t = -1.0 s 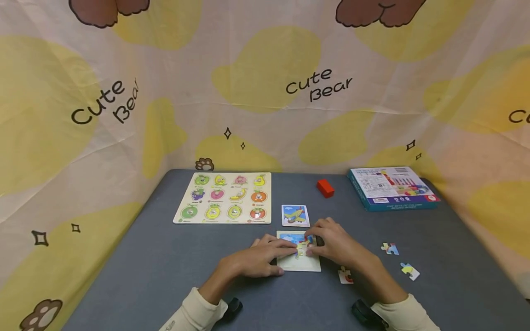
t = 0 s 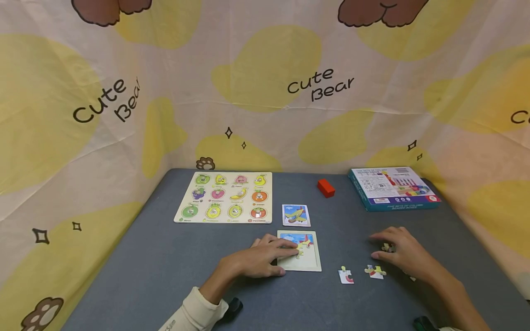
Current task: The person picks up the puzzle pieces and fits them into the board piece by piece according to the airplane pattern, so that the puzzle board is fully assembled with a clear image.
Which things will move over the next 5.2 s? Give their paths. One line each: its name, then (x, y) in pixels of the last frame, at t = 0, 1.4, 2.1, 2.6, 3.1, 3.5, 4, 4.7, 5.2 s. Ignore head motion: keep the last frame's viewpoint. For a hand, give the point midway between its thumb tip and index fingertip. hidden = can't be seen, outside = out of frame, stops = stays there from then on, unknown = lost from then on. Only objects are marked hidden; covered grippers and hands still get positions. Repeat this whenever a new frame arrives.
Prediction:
blue and yellow jigsaw edge piece: (388, 247) (390, 249) (387, 248) (367, 244) (337, 243) (318, 246) (308, 248) stops
right hand: (367, 249) (391, 251) (388, 252) (368, 250) (338, 249) (320, 249) (309, 251) (307, 253) (304, 252)

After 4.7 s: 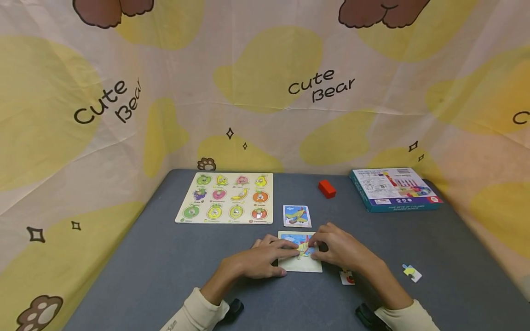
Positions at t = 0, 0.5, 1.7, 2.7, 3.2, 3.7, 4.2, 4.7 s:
white and red jigsaw corner piece: (347, 278) (347, 278) (347, 278) (347, 278) (346, 277) (347, 278) (345, 276) (335, 270)
right hand: (308, 254) (305, 253) (309, 248) (339, 273) (344, 282) (345, 284) (344, 283) (333, 276)

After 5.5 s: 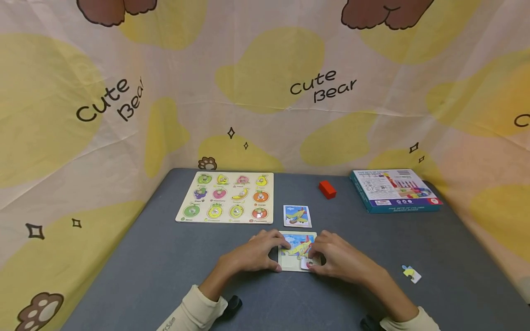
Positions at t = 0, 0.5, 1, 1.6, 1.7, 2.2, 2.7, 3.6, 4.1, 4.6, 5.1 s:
white and red jigsaw corner piece: (306, 263) (293, 260) stops
right hand: (306, 266) (292, 262) (289, 261) (286, 263) (286, 264) (289, 263) (291, 264) (323, 262) (359, 265) (376, 277) (377, 280)

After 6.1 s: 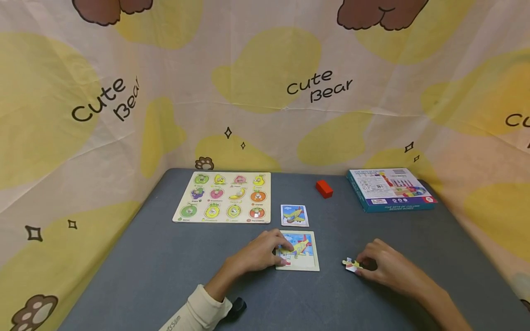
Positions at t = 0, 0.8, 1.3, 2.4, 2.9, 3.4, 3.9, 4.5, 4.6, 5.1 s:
yellow, red and white jigsaw piece: (351, 265) (311, 262) (298, 260) stops
right hand: (353, 272) (313, 265) (300, 263) (293, 262) (292, 263) (298, 260) (303, 257) (302, 255) (303, 253) (341, 254)

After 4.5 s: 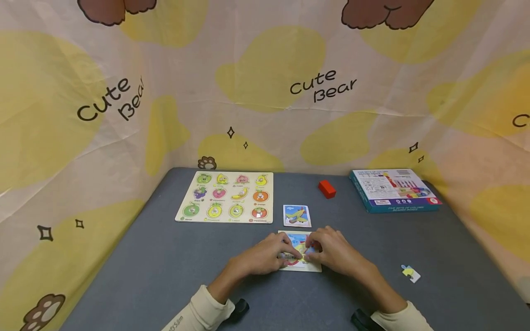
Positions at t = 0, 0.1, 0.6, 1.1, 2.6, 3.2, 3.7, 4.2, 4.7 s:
white and yellow jigsaw corner piece with blue tab: (411, 273) (411, 273) hidden hidden (411, 275) (411, 274) (381, 263) (345, 256) (320, 257)
right hand: (305, 255) (306, 253) (343, 255) (382, 263) (411, 278) (411, 279) (381, 270) (343, 264) (320, 261)

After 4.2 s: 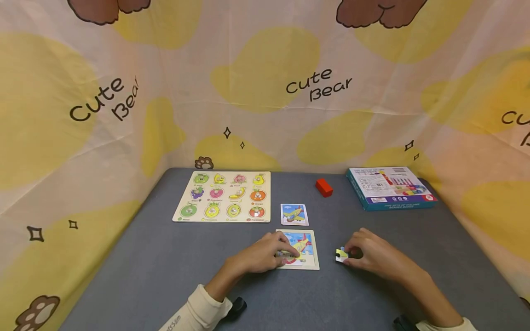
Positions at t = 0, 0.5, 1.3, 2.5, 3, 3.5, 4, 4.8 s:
white and yellow jigsaw corner piece with blue tab: (342, 255) (317, 255) (308, 259) stops
right hand: (340, 262) (317, 260) (308, 261) (304, 262) (304, 261) (304, 260) (304, 256) (305, 253)

